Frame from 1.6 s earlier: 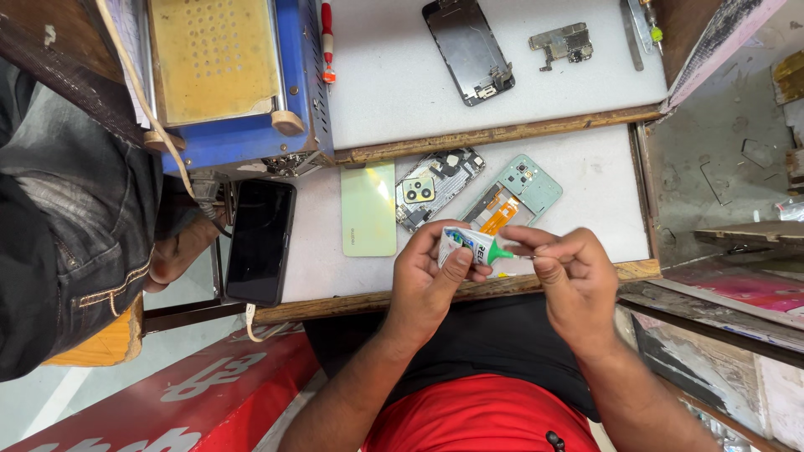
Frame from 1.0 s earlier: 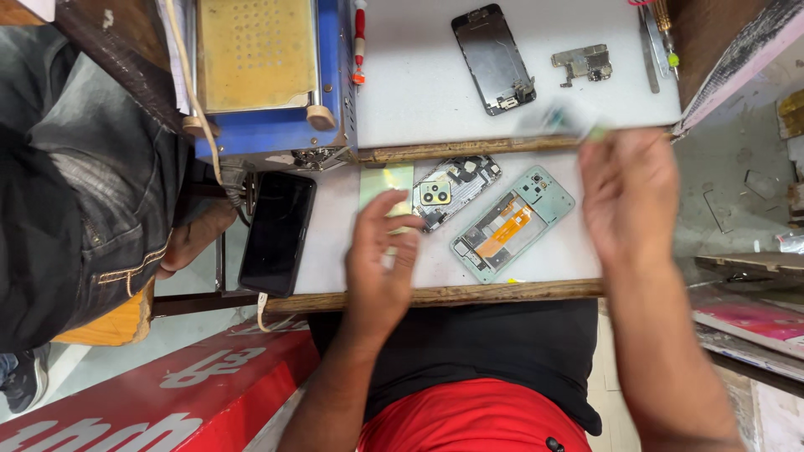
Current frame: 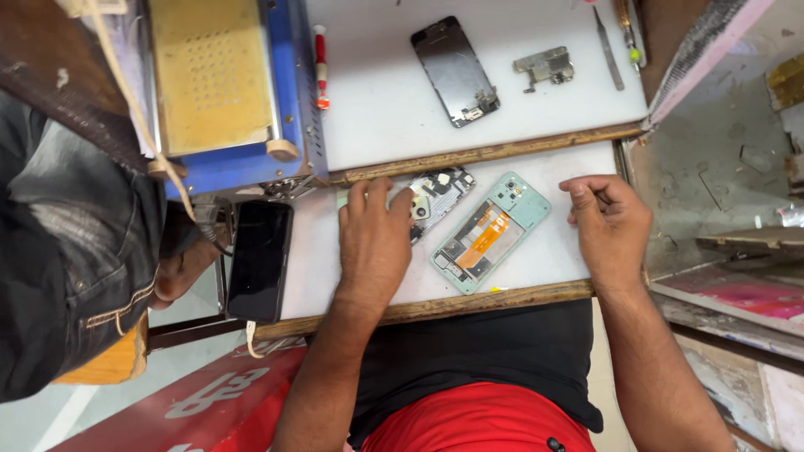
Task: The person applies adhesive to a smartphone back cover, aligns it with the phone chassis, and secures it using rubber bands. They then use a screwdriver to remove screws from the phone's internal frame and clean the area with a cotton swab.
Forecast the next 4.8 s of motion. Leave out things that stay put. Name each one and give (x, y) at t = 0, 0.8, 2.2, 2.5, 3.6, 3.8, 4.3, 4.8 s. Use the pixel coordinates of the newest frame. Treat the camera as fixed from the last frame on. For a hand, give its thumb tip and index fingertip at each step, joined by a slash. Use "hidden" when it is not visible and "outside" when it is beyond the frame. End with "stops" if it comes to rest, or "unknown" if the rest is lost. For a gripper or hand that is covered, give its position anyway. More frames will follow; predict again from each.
light green phone back cover: (343, 201) (343, 201) (343, 201) (343, 201) (359, 217) (362, 217) (465, 247) (488, 236)
square camera lens cover: (417, 207) hidden (504, 193) (504, 193) (500, 208) stops
left hand: (408, 220)/(407, 194) (492, 197)/(520, 172) (482, 207)/(493, 185) (477, 211)/(481, 182) (345, 260)/(337, 226) (341, 255)/(333, 220) (454, 289)/(441, 245) (485, 281)/(466, 243)
right hand: (573, 184)/(571, 186) (565, 186)/(551, 206) (521, 204)/(521, 182) (519, 207)/(517, 190) (561, 187)/(560, 200) (561, 188)/(555, 207) (552, 192)/(555, 194) (533, 207)/(530, 196)

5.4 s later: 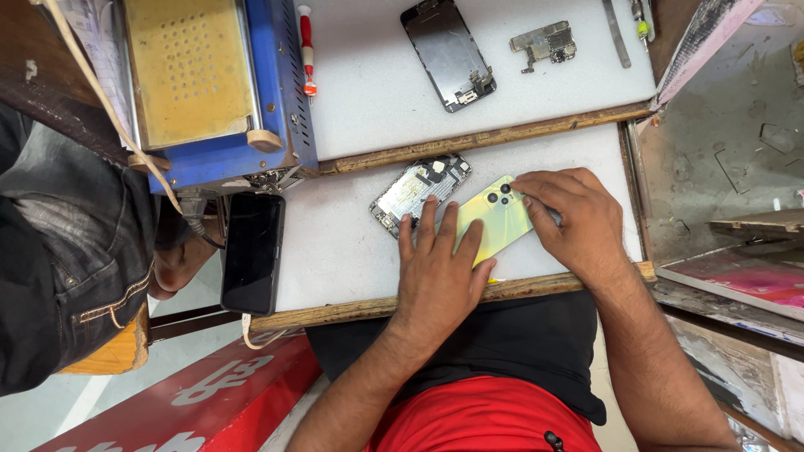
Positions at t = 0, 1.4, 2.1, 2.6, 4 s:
light green phone back cover: (487, 223) (470, 229) (475, 233) (497, 249) (496, 277)
teal phone chassis: (489, 226) (451, 239) (449, 244) (478, 250) (470, 316)
left hand: (493, 264)/(474, 223) (492, 285)/(478, 246) (454, 256)/(445, 232) (459, 278)/(447, 263) (479, 284)/(467, 264)
right hand: (528, 200)/(519, 185) (506, 217)/(501, 186) (500, 249)/(493, 182) (527, 235)/(531, 212) (499, 275)/(502, 258)

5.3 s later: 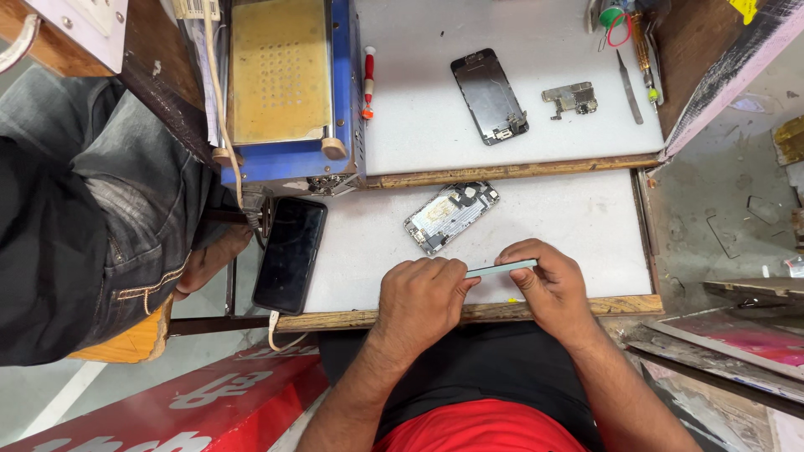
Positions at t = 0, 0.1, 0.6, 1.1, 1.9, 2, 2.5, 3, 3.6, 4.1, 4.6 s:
light green phone back cover: (487, 274) (490, 274) (495, 282) (476, 267) (436, 252) (434, 249) (477, 287) (498, 317) (471, 274) (467, 233) (491, 235)
teal phone chassis: (487, 270) (490, 270) (495, 276) (476, 263) (436, 249) (434, 246) (479, 285) (498, 316) (472, 273) (466, 230) (487, 232)
square camera lens cover: hidden hidden hidden hidden (437, 285) (435, 286) (464, 336) (457, 356) (450, 321) hidden hidden
red rubber band: (617, 31) (617, 31) (617, 31) (617, 31) (603, 42) (598, 53) (547, 153) (500, 249) (492, 233) (493, 226) (493, 235)
left hand: (477, 278)/(455, 282) (480, 278)/(458, 282) (467, 283)/(468, 279) (462, 277)/(455, 266) (431, 260)/(430, 258) (431, 257)/(428, 249) (462, 273)/(479, 258) (480, 301)/(498, 289) (448, 264)/(456, 241) (446, 242)/(432, 229) (482, 267)/(463, 250)
right hand: (509, 269)/(503, 261) (503, 281)/(506, 261) (511, 282)/(508, 263) (521, 260)/(508, 254) (606, 34)/(608, 13) (596, 57)/(603, 53) (502, 249)/(515, 239) (531, 238)/(530, 217) (552, 254)/(547, 237) (460, 305)/(474, 250) (454, 286)/(487, 256)

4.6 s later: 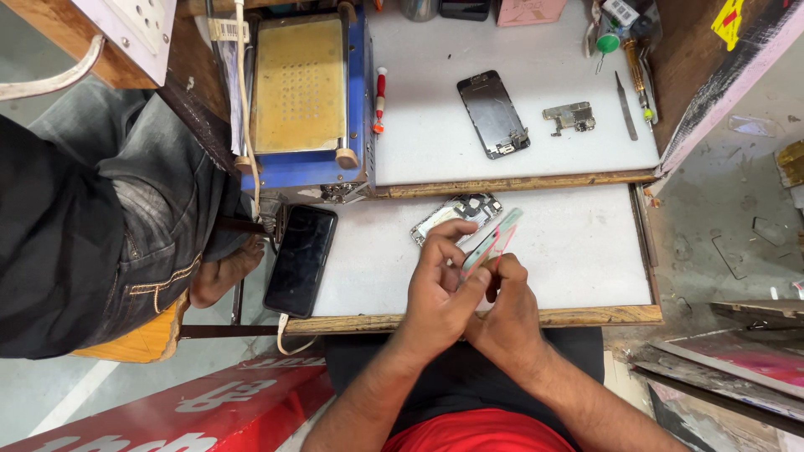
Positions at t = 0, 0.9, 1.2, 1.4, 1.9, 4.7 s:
teal phone chassis: (490, 244) (418, 213) (419, 216) (431, 219) (489, 211) (446, 251)
red rubber band: (495, 246) (423, 214) (423, 215) (431, 214) (490, 204) (458, 251)
left hand: (485, 277)/(466, 260) (458, 240)/(401, 188) (459, 231)/(402, 199) (444, 230)/(410, 199) (454, 254)/(449, 230) (452, 258)/(439, 236)
right hand: (457, 297)/(489, 267) (476, 303)/(476, 254) (467, 311)/(468, 261) (508, 282)/(507, 253) (498, 256)/(491, 246) unknown

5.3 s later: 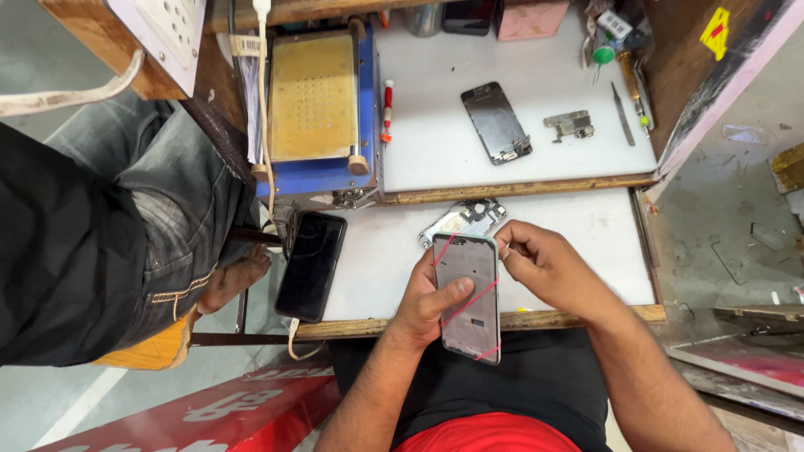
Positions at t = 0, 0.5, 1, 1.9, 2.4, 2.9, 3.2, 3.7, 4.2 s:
teal phone chassis: (467, 298) (462, 303) (475, 297) (484, 295) (488, 326) (510, 299) (500, 320) (510, 319) (512, 242)
red rubber band: (471, 303) (466, 309) (478, 307) (480, 310) (490, 344) (508, 315) (501, 338) (512, 336) (502, 259)
yellow rubber band: (505, 250) (523, 263) (503, 265) (518, 258) (507, 280) (481, 276) (480, 280) (505, 263) (484, 239)
left hand: (467, 285)/(470, 245) (465, 288)/(472, 250) (480, 294)/(467, 252) (458, 264)/(466, 240) (476, 294)/(484, 275) (441, 278)/(441, 286) (443, 269)/(446, 277) (463, 256)/(461, 272) (489, 311)/(474, 298)
right hand: (502, 254)/(499, 259) (559, 253)/(551, 275) (508, 308)/(493, 237) (503, 277)/(489, 270) (499, 305)/(490, 303) (519, 280)/(507, 277) (511, 287)/(494, 283) (523, 282)/(499, 273) (528, 232)/(526, 218)

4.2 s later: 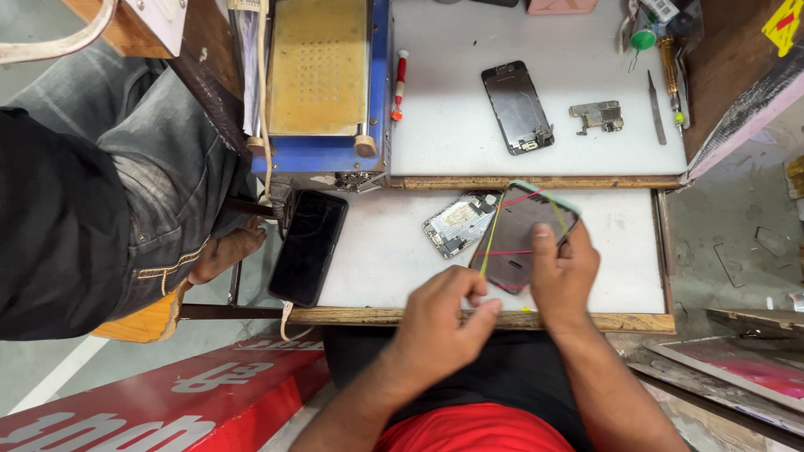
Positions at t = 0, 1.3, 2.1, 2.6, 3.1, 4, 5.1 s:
light green phone back cover: hidden (553, 223) (514, 233) (502, 232) (510, 261) (508, 261) hidden
teal phone chassis: (523, 236) (553, 223) (514, 233) (502, 232) (512, 253) (507, 254) (496, 238)
square camera lens cover: hidden (562, 193) (501, 198) (491, 196) (499, 253) hidden hidden
red rubber band: (510, 252) (533, 237) (515, 244) (504, 241) (507, 268) (505, 266) (498, 233)
yellow rubber band: (494, 231) (534, 213) (513, 228) (500, 236) (510, 267) (516, 251) (490, 250)
left hand: (494, 308)/(479, 294) (492, 283)/(482, 271) (483, 262)/(485, 239) (470, 258)/(473, 240) (483, 256)/(478, 239) (506, 256)/(503, 234) (445, 271)/(442, 229)
right hand: (541, 227)/(540, 212) (558, 216)/(579, 189) (548, 221)/(527, 207) (524, 248)/(509, 228) (546, 248)/(526, 230) (533, 258)/(527, 248) (567, 244)/(578, 204)

